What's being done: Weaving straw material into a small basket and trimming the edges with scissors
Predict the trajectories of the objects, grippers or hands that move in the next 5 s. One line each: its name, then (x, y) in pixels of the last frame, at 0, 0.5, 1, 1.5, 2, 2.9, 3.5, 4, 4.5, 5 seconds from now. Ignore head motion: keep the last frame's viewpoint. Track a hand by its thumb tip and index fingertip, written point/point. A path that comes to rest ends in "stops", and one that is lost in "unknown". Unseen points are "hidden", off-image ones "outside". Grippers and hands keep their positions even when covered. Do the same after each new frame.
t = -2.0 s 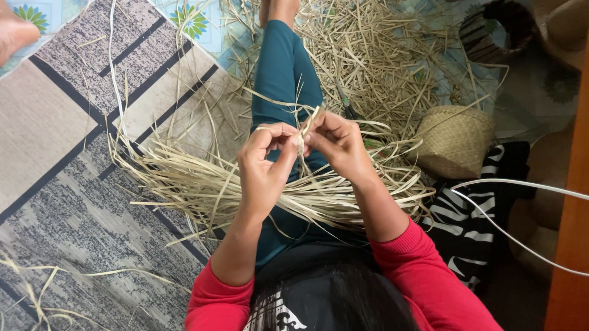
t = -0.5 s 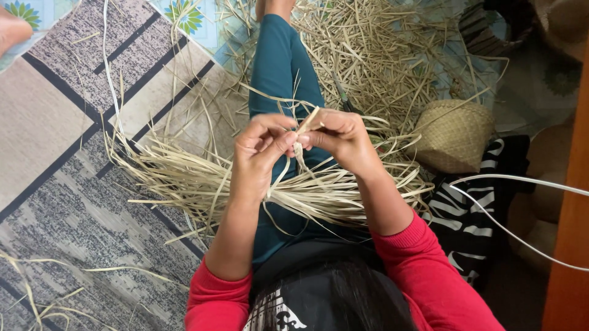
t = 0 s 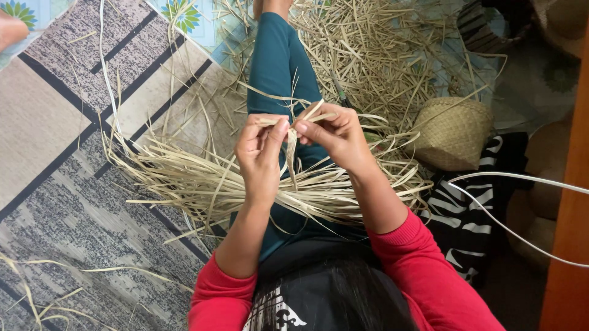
braided straw strip: (292, 140) (297, 126) (298, 129) (305, 133) (304, 133) (280, 127) (286, 137) (284, 141) (283, 145) (280, 137)
left hand: (282, 122)/(284, 121) (297, 131)/(297, 128) (292, 134)/(293, 139) (299, 135)/(305, 143) (302, 136)/(303, 140) (270, 129)/(273, 131) (282, 137)/(281, 140) (281, 137)/(279, 135) (275, 142)/(278, 132) (269, 140)/(271, 138)
right hand: (296, 125)/(299, 131) (302, 116)/(307, 126) (311, 119)/(310, 121) (308, 126)/(307, 117) (309, 121)/(312, 121) (284, 125)/(285, 125) (318, 111)/(314, 118) (290, 130)/(292, 129) (282, 136)/(289, 141) (284, 138)/(293, 143)

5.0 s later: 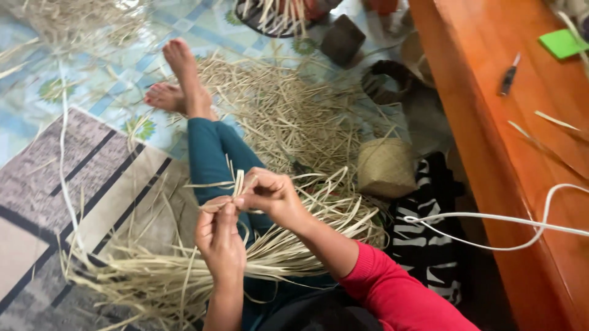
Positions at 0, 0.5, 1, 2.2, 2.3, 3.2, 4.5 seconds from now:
braided straw strip: (234, 202) (240, 191) (245, 195) (251, 206) (250, 210) (244, 194) (230, 212)
left hand: (227, 208)/(228, 206) (232, 197)/(235, 198) (234, 199)/(238, 199) (244, 201)/(235, 198) (242, 201)/(235, 192) (236, 191)/(234, 196) (223, 229)/(226, 236)
right hand: (236, 201)/(244, 203) (241, 191)/(249, 192) (248, 198)/(251, 194) (250, 202)/(255, 200) (246, 207)/(250, 208) (247, 198)/(254, 193) (242, 213)/(239, 214)

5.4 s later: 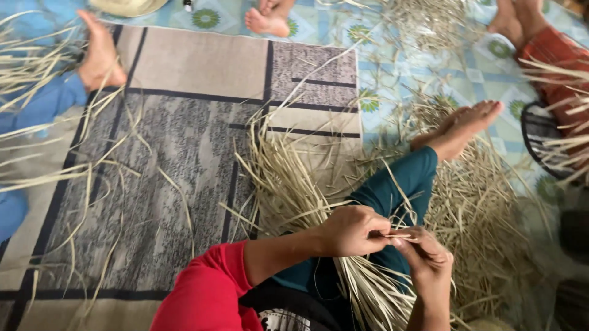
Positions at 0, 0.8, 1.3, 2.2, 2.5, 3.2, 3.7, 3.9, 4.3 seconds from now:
braided straw strip: (394, 235) (387, 248) (367, 254) (368, 267) (375, 260) (365, 233) (367, 228) (369, 243) (387, 259)
left hand: (390, 241)/(378, 239) (381, 241)/(361, 248) (365, 258)/(357, 262) (367, 274)/(364, 271) (371, 265)/(371, 246) (365, 237)/(356, 225) (342, 230)/(342, 226) (355, 241)/(342, 232) (371, 265)/(376, 248)
right hand: (394, 240)/(394, 243) (381, 254)/(373, 265) (367, 272)/(359, 273) (353, 281)/(363, 250) (371, 273)/(364, 261) (375, 232)/(370, 237) (390, 222)/(384, 235) (386, 245)/(386, 253) (412, 265)/(408, 268)

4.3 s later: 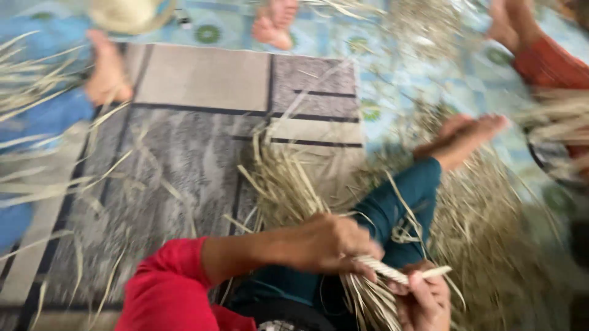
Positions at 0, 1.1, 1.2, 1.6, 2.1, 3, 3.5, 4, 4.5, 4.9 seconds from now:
braided straw strip: (387, 270) (437, 251) (435, 245) (427, 225) (412, 198) (455, 201) (464, 237) (456, 231) (437, 226) (402, 234)
tiny woven straw basket: hidden (263, 102) (263, 102) (263, 102) (342, 116) (444, 225) (456, 251) (434, 246) (410, 246) (381, 244)
left hand: (369, 278)/(376, 259) (219, 130)/(202, 115) (230, 117)/(213, 100) (266, 103)/(281, 73) (337, 110)/(341, 99) (431, 235)/(446, 201) (413, 222)/(420, 221) (437, 246)/(439, 228) (419, 249)/(417, 235) (388, 251)/(388, 240)
right hand: (413, 275)/(409, 279) (462, 259)/(459, 280) (457, 251)/(455, 270) (445, 228)/(445, 247) (452, 194)/(445, 196) (488, 229)/(477, 223) (501, 257)/(489, 258) (477, 251)/(465, 249) (447, 244)/(441, 242) (407, 244)/(403, 241)

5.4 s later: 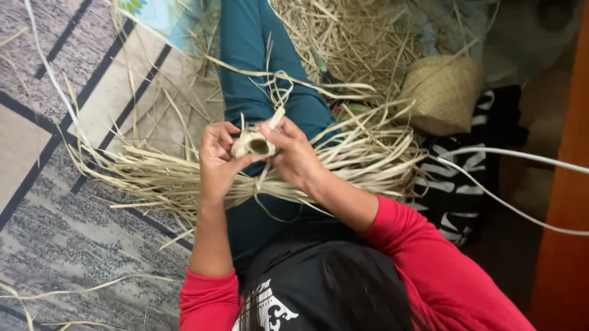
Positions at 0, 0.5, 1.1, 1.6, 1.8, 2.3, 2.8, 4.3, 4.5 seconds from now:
braided straw strip: (252, 136) (250, 144) (272, 119) (262, 124) (273, 125) (243, 131) (234, 113) (178, 100) (178, 101)
tiny woven straw basket: (256, 146) (261, 131) (278, 132) (265, 135) (281, 137) (288, 136) (283, 132) stops
black scissors with green pivot: (324, 72) (324, 72) (324, 72) (324, 72) (324, 72) (324, 72) (323, 74) (309, 143) (307, 144)
left hand: (255, 155)/(227, 145) (271, 148)/(247, 132) (284, 148)/(244, 122) (273, 145)/(255, 126) (258, 148)/(219, 127) (251, 135)/(257, 127) (255, 118)/(257, 113) (257, 135)/(243, 120) (258, 140)/(246, 122)
right hand: (262, 129)/(267, 128) (260, 132)/(272, 129) (284, 115)/(282, 117) (283, 117)/(287, 124) (289, 118)/(299, 129) (280, 140)/(275, 114) (334, 86)/(337, 83) (330, 180)/(314, 131) (329, 180)/(313, 134)

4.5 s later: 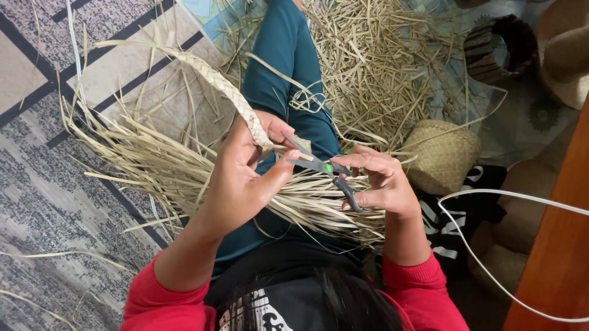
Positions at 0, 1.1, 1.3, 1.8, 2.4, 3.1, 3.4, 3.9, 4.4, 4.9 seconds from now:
braided straw strip: (230, 93) (222, 104) (229, 104) (234, 101) (233, 105) (228, 112) (216, 126) (230, 124) (240, 103) (250, 115)
black scissors with green pivot: (329, 169) (344, 174) (340, 180) (336, 179) (336, 180) (338, 179) (338, 180) (353, 167) (353, 161) (322, 187)
left hand: (294, 154)/(287, 133) (287, 156)/(276, 127) (293, 153)/(277, 125) (300, 164)/(280, 122) (304, 167)/(279, 120) (294, 162)/(278, 128) (293, 161)/(270, 134) (281, 150)/(268, 116) (269, 130)/(272, 102) (290, 152)/(269, 100)
right hand: (339, 209)/(336, 161) (351, 216)/(343, 169) (357, 222)/(341, 174) (350, 218)/(340, 174) (349, 219)/(341, 177) (350, 214)/(347, 175) (348, 215)/(347, 176) (357, 210)/(351, 165) (348, 197)/(343, 160) (335, 230)/(319, 191)

